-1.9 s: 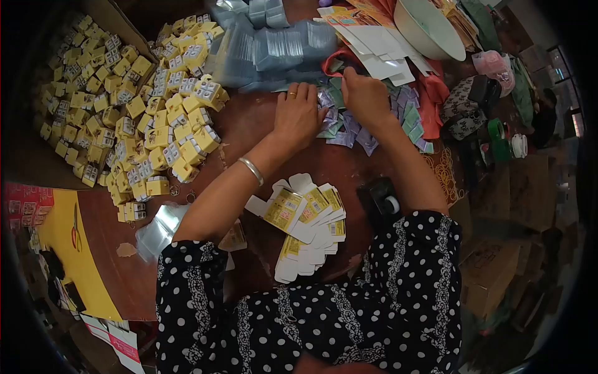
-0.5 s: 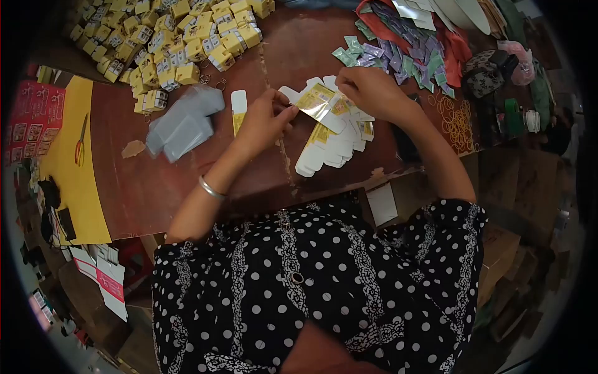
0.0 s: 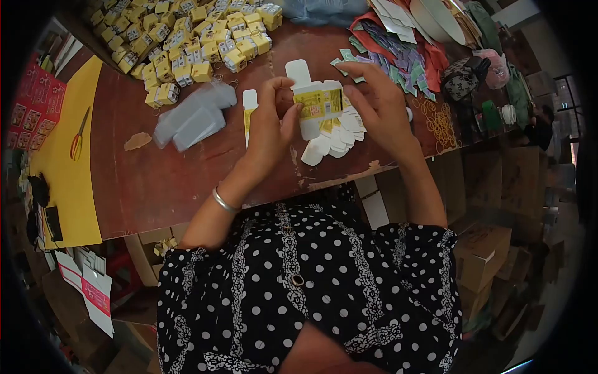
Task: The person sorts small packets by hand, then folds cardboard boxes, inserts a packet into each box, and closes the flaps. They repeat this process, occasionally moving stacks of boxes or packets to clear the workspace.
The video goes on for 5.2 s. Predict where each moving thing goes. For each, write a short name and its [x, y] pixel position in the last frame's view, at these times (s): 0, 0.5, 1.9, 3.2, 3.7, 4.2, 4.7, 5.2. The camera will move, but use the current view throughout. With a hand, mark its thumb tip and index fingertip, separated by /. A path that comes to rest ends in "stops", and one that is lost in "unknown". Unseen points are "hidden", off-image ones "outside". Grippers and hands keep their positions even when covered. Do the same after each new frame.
small yellow cardboard box: [318, 101] [272, 149] [267, 171] [270, 184] [271, 178] [269, 181] [271, 181] [241, 150]
left hand: [298, 108]/[287, 86] [252, 157]/[243, 132] [276, 192]/[248, 151] [265, 189]/[251, 172] [273, 188]/[259, 168] [270, 185]/[261, 168] [277, 186]/[258, 148] [236, 152]/[213, 122]
right hand: [351, 86]/[341, 69] [283, 166]/[278, 150] [276, 183]/[271, 145] [273, 186]/[262, 169] [272, 174]/[272, 167] [275, 180]/[271, 173] [286, 184]/[267, 159] [252, 167]/[258, 142]

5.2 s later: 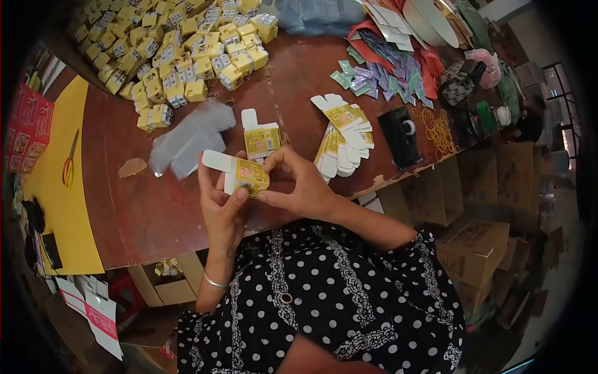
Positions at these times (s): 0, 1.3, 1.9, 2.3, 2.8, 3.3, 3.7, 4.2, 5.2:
small yellow cardboard box: [246, 177] [268, 189] [280, 204] [287, 218] [281, 208] [278, 210] [263, 197] [134, 181] [134, 181]
small green packet: hidden [269, 179] [282, 199] hidden hidden hidden hidden hidden hidden
left hand: [246, 186]/[215, 150] [276, 201]/[251, 168] [284, 221]/[269, 188] [284, 221]/[276, 204] [280, 214]/[261, 188] [280, 216]/[266, 191] [263, 206]/[259, 200] [218, 163]/[198, 150] [278, 152]/[254, 121]
right hand: [262, 198]/[266, 171] [279, 179]/[282, 174] [287, 229]/[269, 181] [285, 216]/[274, 195] [284, 212]/[273, 198] [282, 203]/[272, 190] [282, 205]/[270, 183] [327, 148]/[322, 138] [327, 167]/[321, 155]

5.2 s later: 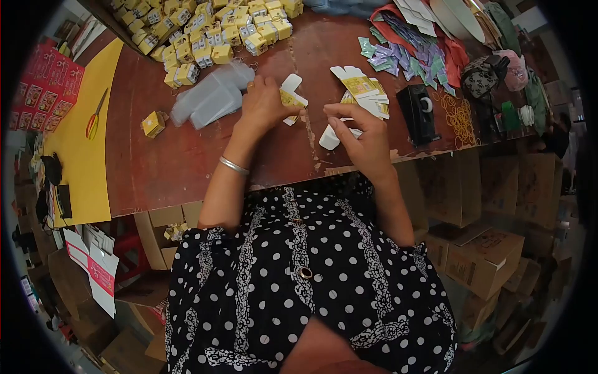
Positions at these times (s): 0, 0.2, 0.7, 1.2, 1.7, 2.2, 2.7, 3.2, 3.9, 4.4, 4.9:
small yellow cardboard box: [291, 101] [295, 104] [289, 125] [289, 140] [300, 148] [293, 157] [295, 166] [287, 159] [286, 151] [284, 147] [291, 93]
left hand: [293, 114]/[273, 82] [293, 108]/[274, 86] [291, 133]/[285, 96] [291, 148]/[294, 109] [304, 164]/[291, 115] [311, 173]/[294, 126] [300, 175]/[301, 157] [296, 159]/[274, 143] [300, 159]/[278, 140] [300, 156]/[281, 114] [292, 122]/[273, 89]
right hand: [334, 119]/[330, 108] [336, 119]/[330, 107] [308, 128]/[304, 107] [303, 144]/[301, 142] [300, 133]/[300, 141] [306, 161]/[304, 118] [303, 163]/[291, 138] [303, 162]/[291, 140] [302, 147]/[291, 131] [305, 156]/[286, 132] [325, 109]/[325, 100]

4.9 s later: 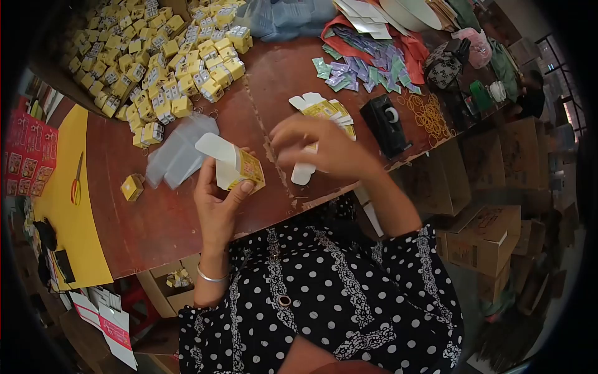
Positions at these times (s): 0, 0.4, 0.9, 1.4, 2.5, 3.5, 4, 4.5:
small yellow cardboard box: [240, 169] [251, 174] [232, 165] [240, 173] [272, 210] [268, 199] [263, 201] [187, 171]
small green packet: hidden [319, 64] [274, 61] [234, 171] [264, 204] hidden hidden hidden
left hand: [254, 179]/[231, 147] [255, 182]/[239, 149] [236, 189]/[214, 161] [247, 194]/[216, 163] [263, 223]/[259, 210] [265, 211]/[243, 194] [259, 210]/[239, 192] [181, 195]/[176, 190]
right hand: [285, 157]/[283, 147] [321, 63]/[320, 56] [277, 63]/[276, 54] [244, 174]/[240, 169] [266, 213]/[248, 189] [265, 198]/[252, 187] [260, 204]/[245, 194] [291, 153]/[277, 137]

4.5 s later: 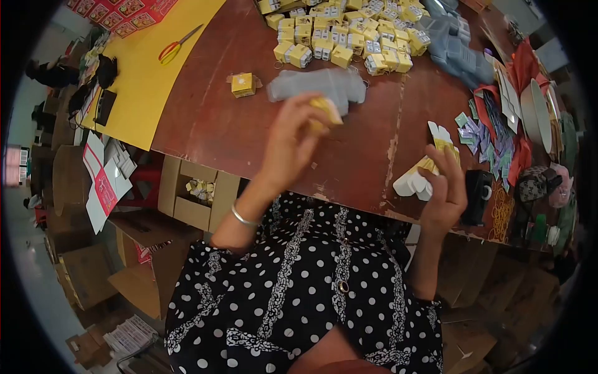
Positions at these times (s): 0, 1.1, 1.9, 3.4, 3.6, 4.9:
small yellow cardboard box: [326, 111] [262, 62] stops
stack of flat yellow and white boxes: [428, 168] [451, 168] [432, 163] [404, 118] stops
left hand: [319, 127]/[323, 119] [434, 200]/[444, 157] [396, 186]/[420, 184] [482, 95]/[471, 98] [498, 85]/[496, 93] [470, 81]/[476, 80]
right hand: [442, 169]/[439, 149] [461, 158]/[469, 149] [442, 153]/[449, 159] [490, 142]/[489, 137] [488, 128]/[490, 115] [477, 92]/[480, 80]

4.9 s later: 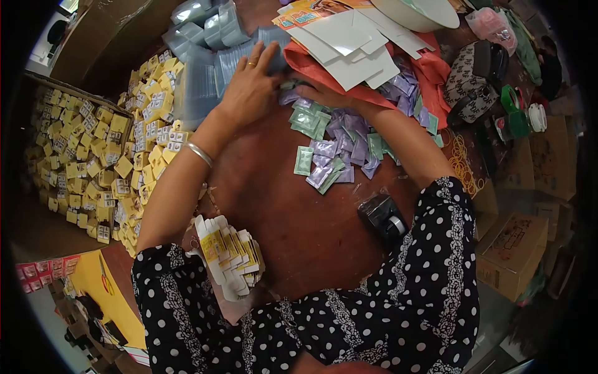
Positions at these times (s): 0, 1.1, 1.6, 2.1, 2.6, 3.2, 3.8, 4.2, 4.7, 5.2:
pile of purple and green packets: [336, 145] [336, 145] [336, 145] [336, 145] [336, 145] [336, 145] [305, 181] [307, 217] [308, 219] [289, 249]
red bag of packets: [369, 89] [376, 100] [375, 86] [372, 78] [371, 77] [351, 87] [378, 101] [370, 113] [380, 137] [315, 244]
large white and orange cardboard sheets: [346, 42] [346, 42] outside outside [357, 62] stops
left hand: [274, 91]/[281, 77] [293, 69]/[291, 55] [332, 50]/[309, 34] [350, 64]/[353, 45] [328, 1]/outside [315, 27]/[316, 16] [305, 85]/[314, 75] [319, 120]/[323, 109] [306, 146]/[317, 126] [216, 269]/[205, 260]
right hand: [298, 86]/[288, 65] [411, 92]/[412, 73] [391, 3]/[393, 1] [406, 2]/[424, 8] [392, 57]/[395, 53] [303, 46]/[299, 23] [311, 158]/[289, 141] [313, 206]/[284, 198] [308, 214]/[277, 202] [238, 260]/[236, 246]

